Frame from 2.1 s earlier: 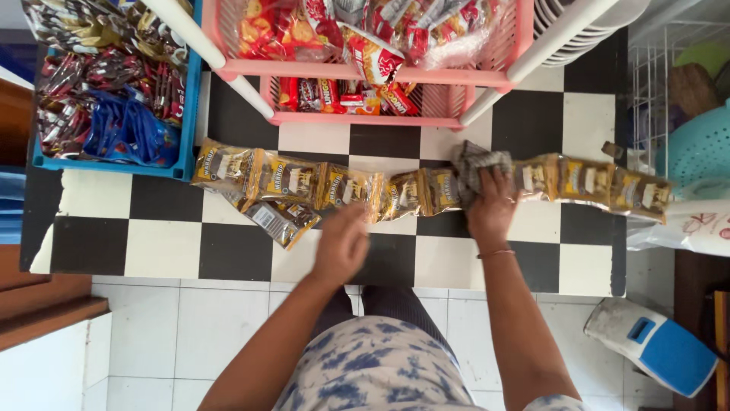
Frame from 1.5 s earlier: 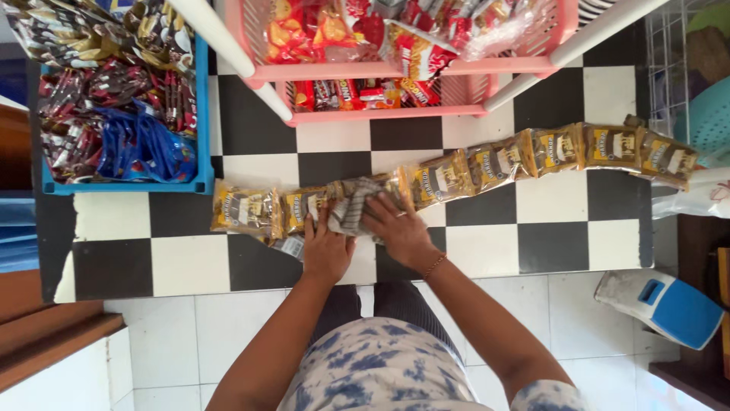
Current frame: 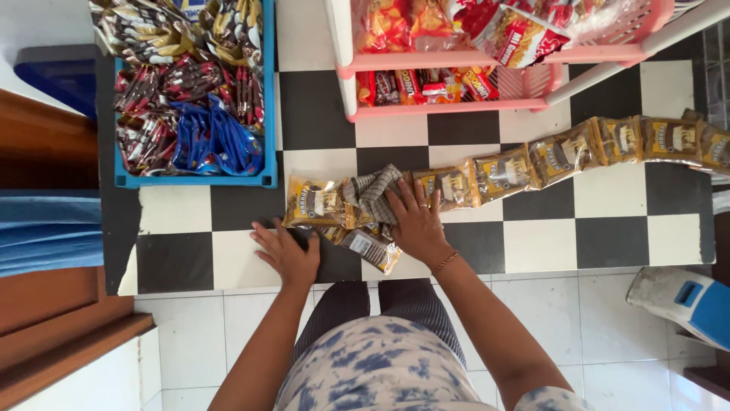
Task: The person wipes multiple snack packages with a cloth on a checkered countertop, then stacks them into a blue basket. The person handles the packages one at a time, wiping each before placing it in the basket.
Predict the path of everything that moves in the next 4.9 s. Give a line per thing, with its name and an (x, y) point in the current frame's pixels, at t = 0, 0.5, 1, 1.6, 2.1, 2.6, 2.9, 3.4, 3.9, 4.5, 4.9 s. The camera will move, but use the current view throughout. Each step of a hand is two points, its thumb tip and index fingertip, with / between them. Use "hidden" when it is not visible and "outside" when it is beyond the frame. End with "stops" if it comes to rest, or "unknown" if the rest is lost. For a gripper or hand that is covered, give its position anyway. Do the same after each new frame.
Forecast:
gray patterned cloth: (378, 194) (382, 191) (415, 177) (320, 201) (246, 223) (252, 238) (348, 180) (336, 185) (356, 180) (384, 173) (423, 167)
strip of yellow-brown sachets: (473, 183) (469, 187) (461, 178) (455, 167) (426, 169) (433, 168) (432, 162) (450, 166) (461, 162) (461, 168) (467, 165)
left hand: (316, 235)/(274, 221) (319, 210)/(297, 190) (314, 245)/(312, 212) (321, 280)/(313, 247) (316, 279)/(307, 251) (315, 279)/(306, 256) (299, 263)/(291, 233) (280, 236)/(267, 210) (280, 237)/(267, 212) (295, 235)/(283, 204) (317, 230)/(312, 201)
right hand: (393, 229)/(390, 189) (395, 214)/(395, 186) (435, 204)/(436, 173) (331, 225)/(322, 188) (271, 238)/(245, 221) (268, 252)/(245, 240) (349, 197)/(345, 169) (342, 217)/(329, 184) (357, 211)/(341, 178) (394, 198)/(380, 179) (418, 197)/(414, 165)

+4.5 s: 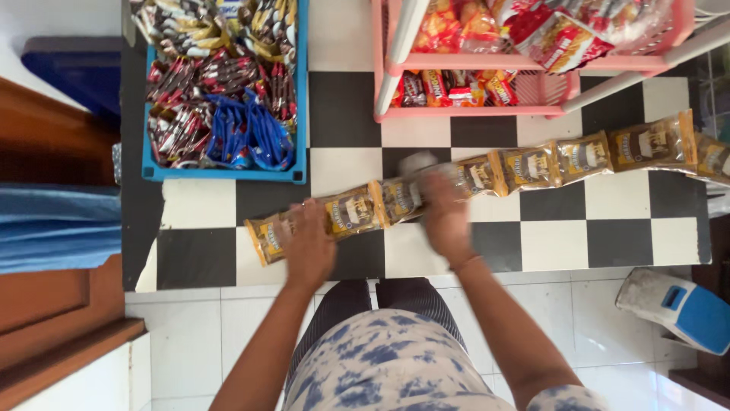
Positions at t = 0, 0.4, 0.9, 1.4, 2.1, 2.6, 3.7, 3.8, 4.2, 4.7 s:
gray patterned cloth: (424, 177) (456, 173) (495, 167) (520, 170) (589, 216) (534, 207) (578, 183) (531, 191) (464, 194) (364, 211)
strip of yellow-brown sachets: (502, 172) (503, 171) (492, 174) (505, 177) (516, 173) (525, 174) (562, 143) (563, 145) (548, 142) (521, 137)
left hand: (332, 238)/(319, 207) (353, 233)/(349, 204) (340, 244)/(334, 214) (347, 240)/(333, 212) (380, 241)/(370, 216) (383, 228)/(383, 222) (436, 210)/(430, 183) (431, 236)/(424, 208) (397, 279)/(377, 250) (380, 276)/(365, 249)
right hand: (433, 202)/(421, 183) (450, 202)/(448, 171) (482, 192)/(479, 163) (513, 187)/(512, 163) (628, 189)/(597, 189) (558, 180)/(538, 173) (608, 156)/(612, 147) (540, 176)/(540, 172) (455, 202)/(452, 187) (361, 221)/(351, 209)

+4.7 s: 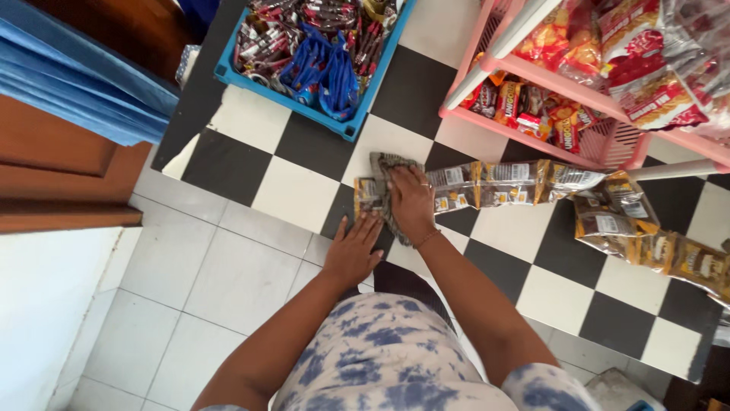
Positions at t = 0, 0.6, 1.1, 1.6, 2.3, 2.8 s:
gray patterned cloth: (394, 188) (416, 193) (485, 190) (475, 179) (435, 183) (448, 175)
strip of yellow-brown sachets: (576, 180) (564, 181) (579, 172) (593, 181) (578, 189) (579, 174)
left hand: (381, 255)/(378, 225) (368, 248)/(372, 218) (371, 229)/(379, 206) (402, 222)/(415, 196) (372, 227)/(381, 203) (378, 213)/(380, 189)
right hand: (386, 196)/(382, 182) (419, 209)/(414, 190) (484, 201)/(483, 175) (472, 203)/(469, 187) (436, 202)/(432, 180) (446, 209)/(446, 188)

